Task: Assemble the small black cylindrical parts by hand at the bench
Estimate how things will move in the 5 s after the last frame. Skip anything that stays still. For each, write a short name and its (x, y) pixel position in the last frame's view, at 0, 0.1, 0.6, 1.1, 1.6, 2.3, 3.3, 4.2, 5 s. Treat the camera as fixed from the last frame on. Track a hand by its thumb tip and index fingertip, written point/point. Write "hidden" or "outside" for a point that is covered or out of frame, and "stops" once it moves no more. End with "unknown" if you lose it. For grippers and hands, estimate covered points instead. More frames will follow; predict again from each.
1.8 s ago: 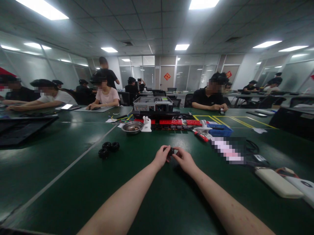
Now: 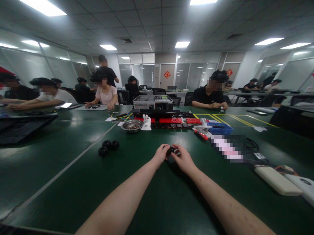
right hand: (166, 151)/(165, 144) (166, 150)/(166, 145) (167, 150)/(166, 145) (168, 147)/(168, 154) (166, 152)/(165, 145) (166, 150)/(166, 150) (165, 152)/(164, 146) stops

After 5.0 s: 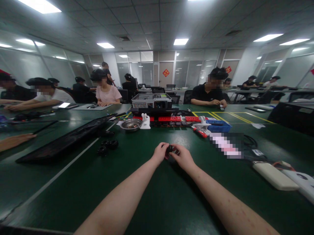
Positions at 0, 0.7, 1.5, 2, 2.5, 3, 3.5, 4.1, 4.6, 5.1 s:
right hand: (164, 151)/(163, 144) (165, 150)/(163, 144) (165, 150)/(163, 145) (165, 146)/(166, 153) (164, 150)/(164, 143) (165, 147)/(165, 150) (166, 146)/(166, 150) (165, 153)/(164, 145) (165, 147)/(166, 153) (164, 150)/(164, 145)

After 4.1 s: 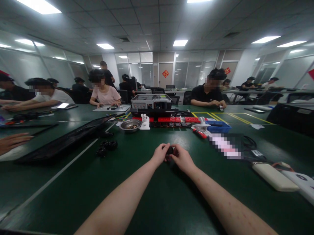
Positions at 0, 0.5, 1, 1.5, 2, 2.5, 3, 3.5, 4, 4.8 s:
right hand: (165, 153)/(163, 146) (165, 148)/(165, 154) (163, 151)/(163, 146) (165, 149)/(163, 148) (165, 147)/(165, 153) (164, 151)/(162, 145) (165, 149)/(165, 152) (165, 147)/(165, 153) (163, 152)/(163, 147) (164, 152)/(164, 149)

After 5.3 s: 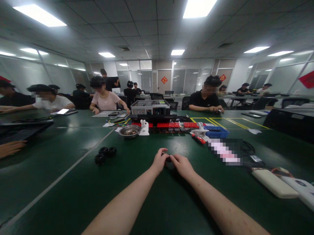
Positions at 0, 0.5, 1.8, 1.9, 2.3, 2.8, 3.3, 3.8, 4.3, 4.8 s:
right hand: (164, 154)/(165, 161) (163, 158)/(162, 151) (163, 157)/(162, 155) (163, 158)/(161, 153) (163, 154)/(164, 157) (164, 158)/(162, 150) (164, 153)/(164, 161) (164, 159)/(161, 150) (164, 154)/(165, 162) (164, 156)/(162, 151)

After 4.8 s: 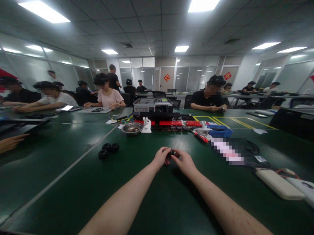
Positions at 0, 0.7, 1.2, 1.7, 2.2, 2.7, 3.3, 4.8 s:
left hand: (163, 147)/(163, 148) (162, 146)/(163, 148) (163, 149)/(163, 147) (163, 147)/(163, 147) (162, 147)/(163, 148) (163, 147)/(163, 147) (164, 151)/(164, 148) (168, 163)/(168, 153)
right hand: (166, 154)/(165, 149) (165, 154)/(165, 153) (168, 149)/(168, 157) (166, 154)/(165, 150) (166, 151)/(166, 155) (166, 155)/(164, 148) (165, 153)/(164, 154) (167, 154)/(164, 150)

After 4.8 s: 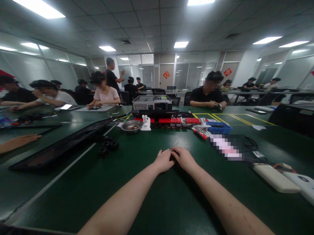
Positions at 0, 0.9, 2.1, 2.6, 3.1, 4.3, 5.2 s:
small black cylindrical part: (172, 156) (112, 151) hidden (70, 189) (58, 200) (70, 193) (72, 187)
left hand: (167, 159)/(167, 150) (89, 195)/(94, 183) (63, 189)/(70, 179) (63, 186)/(62, 194) (52, 191)/(55, 195) (54, 183)/(64, 185) (52, 182)/(65, 182)
right hand: (166, 151)/(163, 147) (102, 156)/(103, 147) (42, 194)/(55, 176) (45, 200)/(67, 182) (35, 218)/(59, 196) (48, 209)/(67, 184) (52, 198)/(70, 180)

